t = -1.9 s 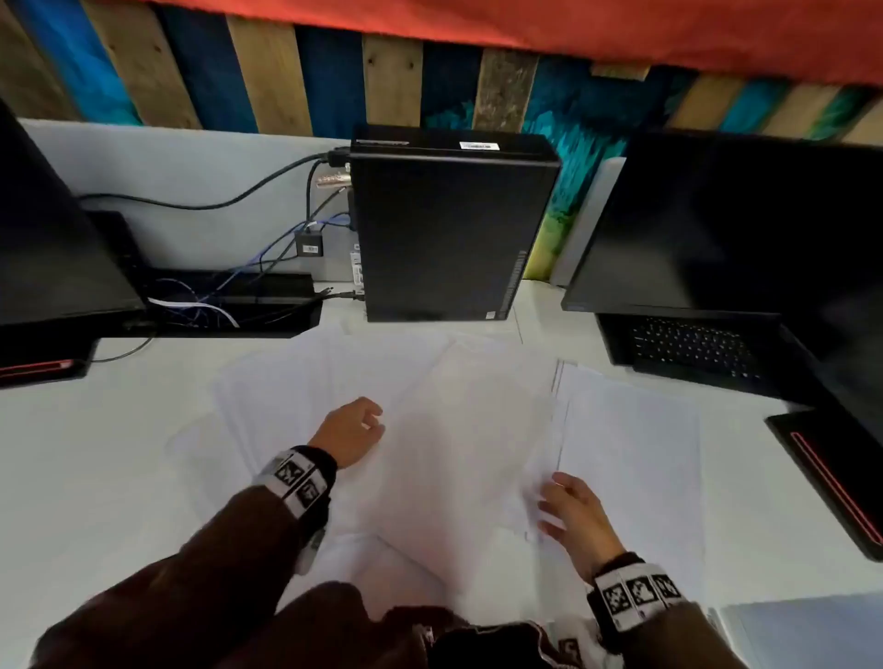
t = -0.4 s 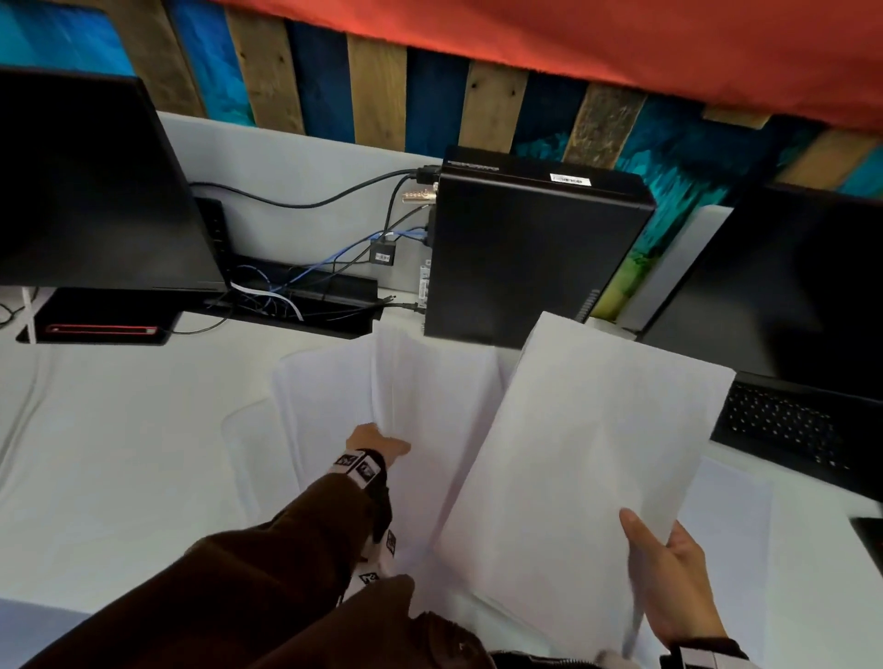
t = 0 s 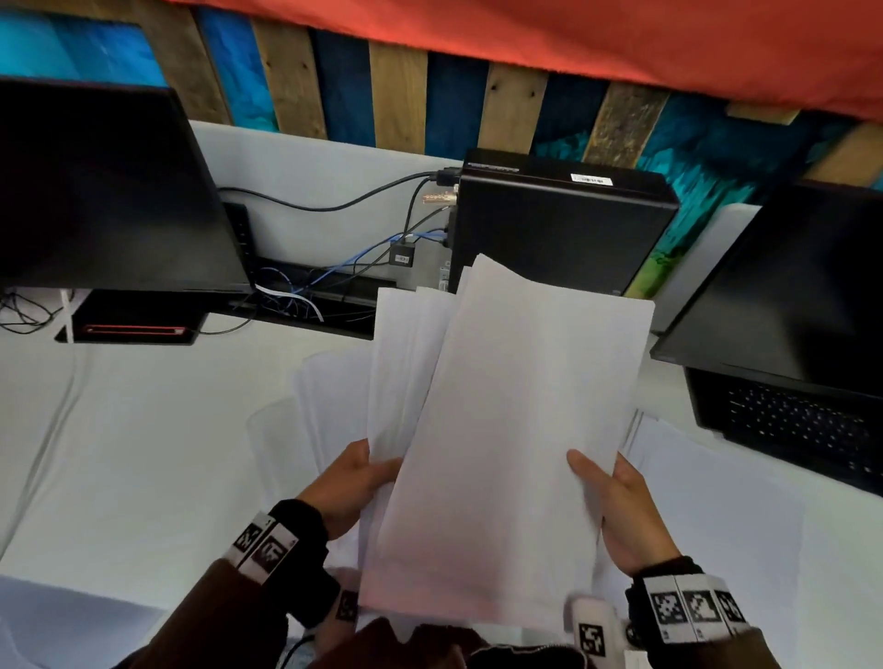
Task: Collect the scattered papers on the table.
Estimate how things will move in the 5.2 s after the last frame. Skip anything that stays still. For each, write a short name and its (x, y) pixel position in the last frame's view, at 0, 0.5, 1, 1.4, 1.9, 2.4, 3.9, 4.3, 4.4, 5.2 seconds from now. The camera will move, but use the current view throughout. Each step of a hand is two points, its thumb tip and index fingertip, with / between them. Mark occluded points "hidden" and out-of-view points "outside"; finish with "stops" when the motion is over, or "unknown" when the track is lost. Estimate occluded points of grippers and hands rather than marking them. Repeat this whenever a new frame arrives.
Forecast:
stack of white papers: (504, 448) (326, 470) (121, 507) (308, 441) (437, 414) (517, 423) hidden hidden (324, 405) (526, 431)
left hand: (416, 463)/(426, 454) (275, 524)/(282, 517) (109, 607)/(115, 621) (245, 498)/(251, 494) (371, 433)/(369, 428) (312, 488)/(249, 489) unknown
right hand: (569, 456)/(568, 433) (387, 460)/(380, 428) (425, 461)/(461, 432) (461, 438)/(450, 428) (535, 430)/(494, 448) (551, 477)/(545, 455) (585, 463)/(610, 455) (551, 483)/(597, 470) (555, 483)/(577, 476) (629, 469)/(596, 459)

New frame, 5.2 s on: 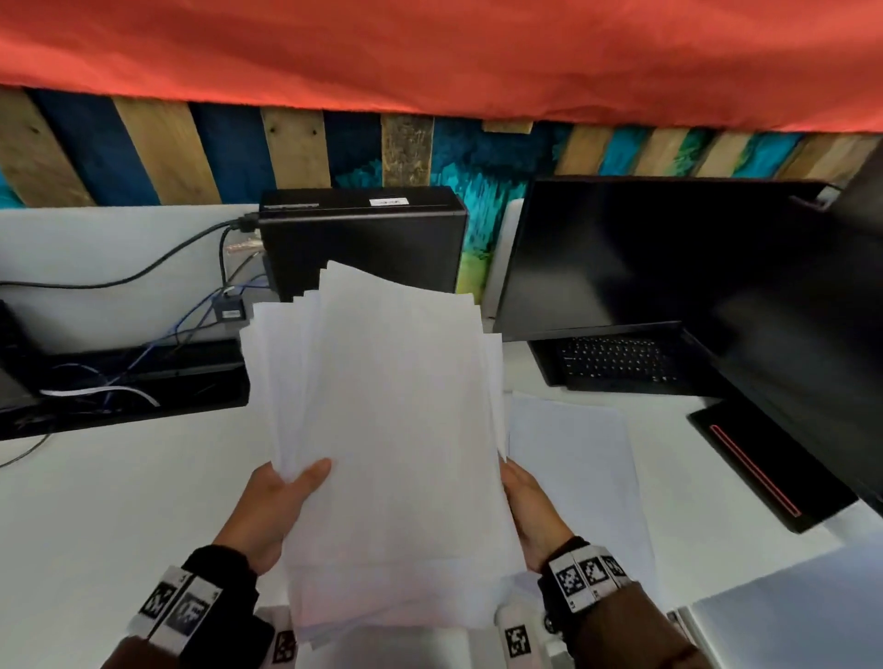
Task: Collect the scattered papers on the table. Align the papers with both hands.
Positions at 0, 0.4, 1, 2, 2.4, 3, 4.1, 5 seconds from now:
stack of white papers: (393, 448) (553, 467) (777, 505) (382, 386) (331, 446) (326, 447) (306, 445) (293, 452)
left hand: (327, 462)/(333, 457) (458, 437)/(456, 429) (538, 486)/(492, 462) (326, 459)/(317, 436) (280, 504)/(263, 461) (285, 481)/(267, 432) (190, 381)/(227, 402) (146, 459)/(154, 470)
right hand: (486, 449)/(459, 451) (601, 501)/(599, 507) (804, 580)/(796, 558) (452, 443)/(447, 413) (397, 477)/(402, 443) (377, 465)/(390, 420) (368, 405)/(363, 386) (413, 438)/(416, 411)

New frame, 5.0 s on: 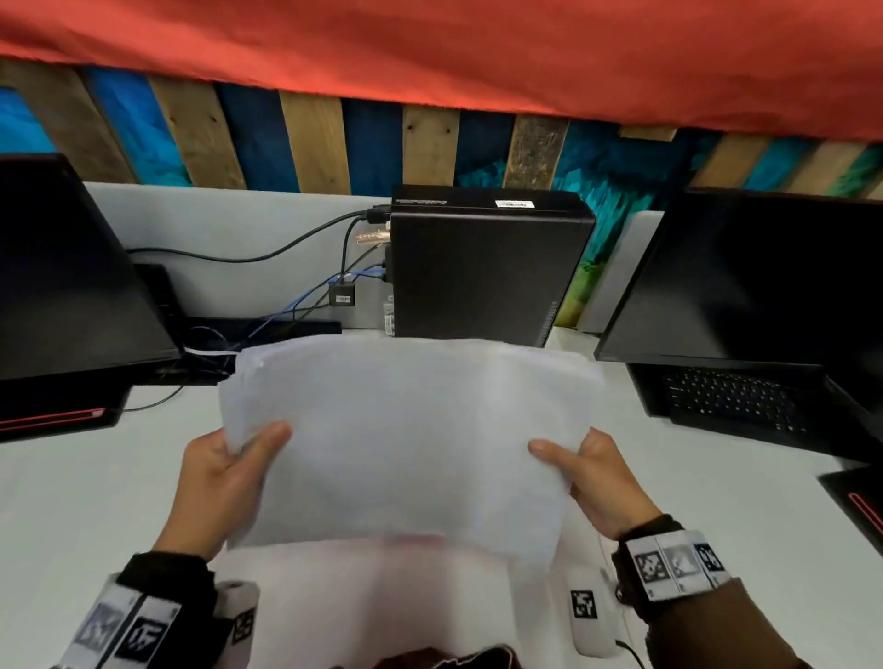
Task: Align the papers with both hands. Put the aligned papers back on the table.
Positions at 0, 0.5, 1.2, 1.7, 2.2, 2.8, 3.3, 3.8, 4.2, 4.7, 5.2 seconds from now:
stack of white papers: (411, 444) (425, 459) (415, 454) (422, 450) (427, 444) (414, 315) (436, 374) (419, 429) (422, 418) (424, 422) (324, 430)
left hand: (283, 427)/(291, 439) (356, 472)/(343, 457) (320, 430)/(318, 424) (289, 407)/(301, 405) (408, 403)/(413, 403) (345, 368)/(344, 365) (383, 415)/(382, 410) (388, 454)/(374, 437) (353, 363)/(354, 358) (371, 401)/(349, 370) (253, 446)/(246, 431)
right hand: (532, 450)/(527, 422) (499, 478)/(510, 457) (517, 442)/(513, 441) (509, 444)/(517, 424) (521, 434)/(527, 415) (487, 364)/(476, 344) (473, 412)/(477, 395) (463, 449)/(460, 437) (513, 365)/(487, 371) (477, 388)/(492, 370) (369, 453)/(369, 436)

